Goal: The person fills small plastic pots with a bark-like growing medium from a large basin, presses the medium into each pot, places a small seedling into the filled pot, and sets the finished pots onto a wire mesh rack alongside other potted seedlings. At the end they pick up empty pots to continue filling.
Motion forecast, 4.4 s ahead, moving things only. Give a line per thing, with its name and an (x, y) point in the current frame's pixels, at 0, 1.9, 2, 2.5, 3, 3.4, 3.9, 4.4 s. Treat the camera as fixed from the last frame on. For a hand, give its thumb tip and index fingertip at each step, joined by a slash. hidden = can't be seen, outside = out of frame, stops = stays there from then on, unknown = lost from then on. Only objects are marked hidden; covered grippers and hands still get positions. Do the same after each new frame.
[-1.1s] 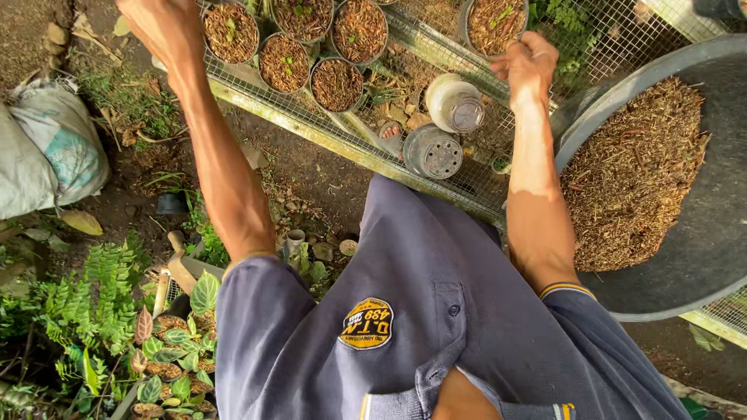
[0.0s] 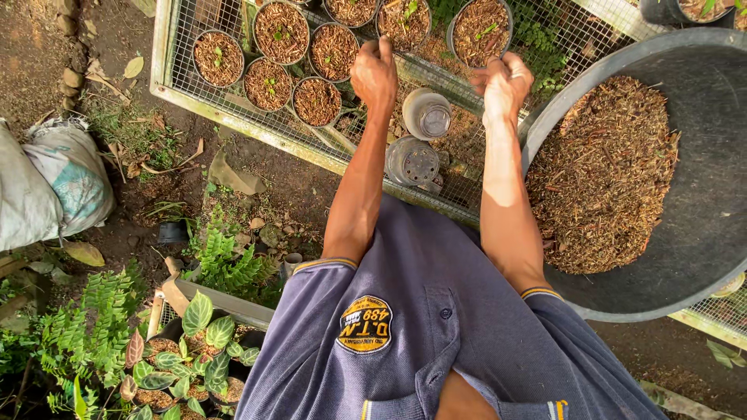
small pot with bark and seedling: (481, 31) (402, 47) (402, 47) (402, 47) hidden hidden hidden hidden
right hand: (493, 52)/(488, 45) (475, 156)/(479, 143) (471, 157)/(476, 145) (479, 160)/(485, 146) (481, 162)/(488, 150) (481, 180)/(487, 168) (546, 239)/(558, 226) (562, 323)/(580, 319)

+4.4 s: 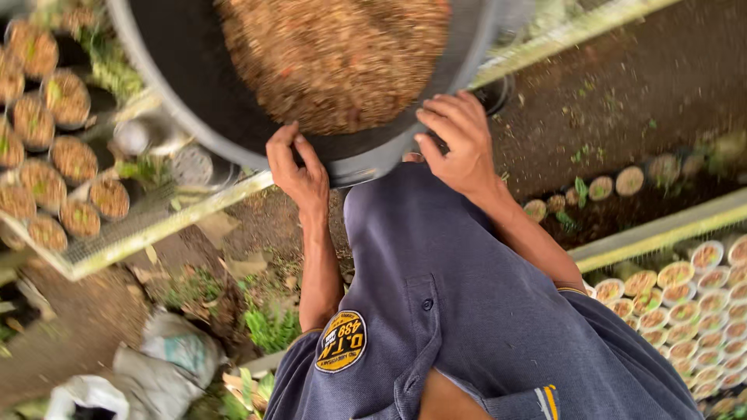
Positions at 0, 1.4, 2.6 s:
stack of gray plastic pots: (201, 167) (201, 167) (385, 187)
stack of translucent white pots: (140, 134) (140, 134) (165, 119)
left hand: (293, 137)/(291, 128) (212, 138)/(164, 162) (212, 106)/(150, 138)
right hand: (424, 135)/(425, 115) (438, 139)/(441, 118) (398, 187)/(381, 160)

